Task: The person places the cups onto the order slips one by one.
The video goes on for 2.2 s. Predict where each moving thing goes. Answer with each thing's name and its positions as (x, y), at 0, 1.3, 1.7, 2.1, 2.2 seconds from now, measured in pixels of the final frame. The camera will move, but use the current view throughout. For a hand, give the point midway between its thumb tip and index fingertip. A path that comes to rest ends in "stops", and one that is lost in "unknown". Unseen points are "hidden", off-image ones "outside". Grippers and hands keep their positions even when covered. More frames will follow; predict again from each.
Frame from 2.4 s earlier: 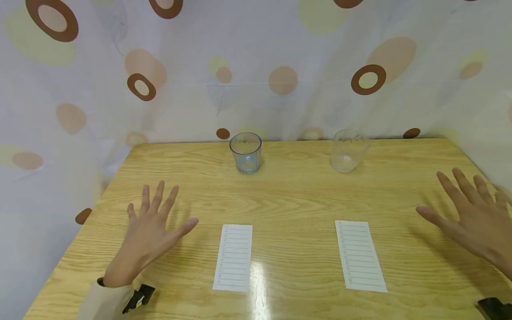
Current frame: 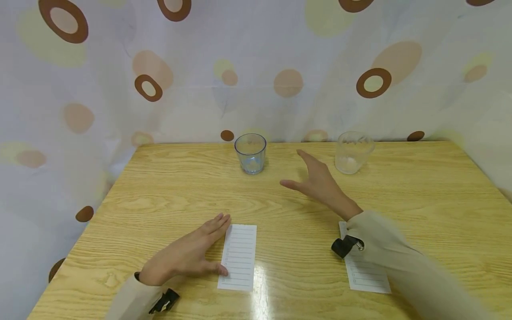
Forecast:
left hand: (237, 242) (236, 251) (237, 255) stops
right hand: (293, 166) (263, 155) (259, 153) stops

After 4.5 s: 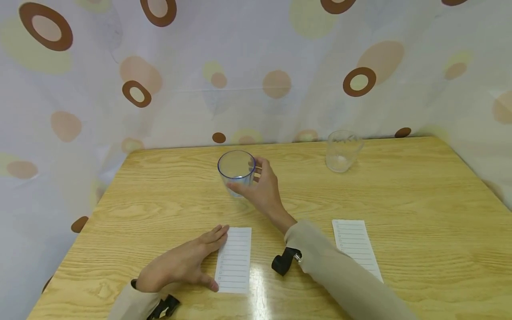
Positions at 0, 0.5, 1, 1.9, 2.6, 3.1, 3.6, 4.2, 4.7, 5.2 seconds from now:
blue-rimmed transparent cup: (238, 173) (237, 182) (240, 199) (235, 229) (229, 247) stops
left hand: (231, 256) (231, 256) (231, 256) (233, 257) (233, 257) (230, 255) (212, 236) (279, 255) (336, 261) (350, 248)
right hand: (247, 170) (247, 179) (252, 196) (247, 227) (239, 243) (239, 243) (294, 210) (355, 173) (359, 156) (353, 154)

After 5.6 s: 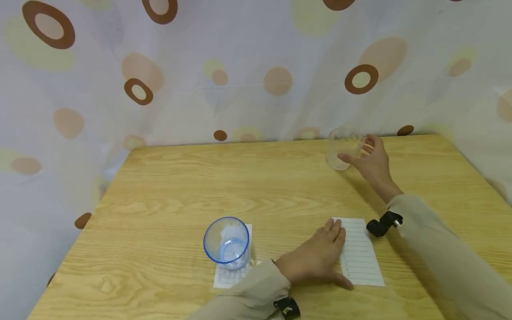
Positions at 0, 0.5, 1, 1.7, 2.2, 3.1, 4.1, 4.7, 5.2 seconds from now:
colorless clear cup: (345, 149) (345, 149) (349, 151) (349, 159) (355, 160) (364, 168) (369, 188) (374, 200) (372, 218)
right hand: (356, 144) (348, 145) (354, 146) (358, 153) (361, 157) (369, 165) (375, 186) (381, 200) (379, 219)

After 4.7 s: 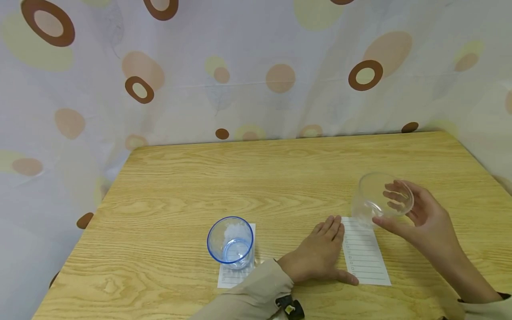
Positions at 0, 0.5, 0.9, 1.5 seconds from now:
colorless clear cup: (382, 199) (380, 217) (374, 226) (374, 231)
right hand: (387, 198) (385, 218) (380, 225) (380, 230)

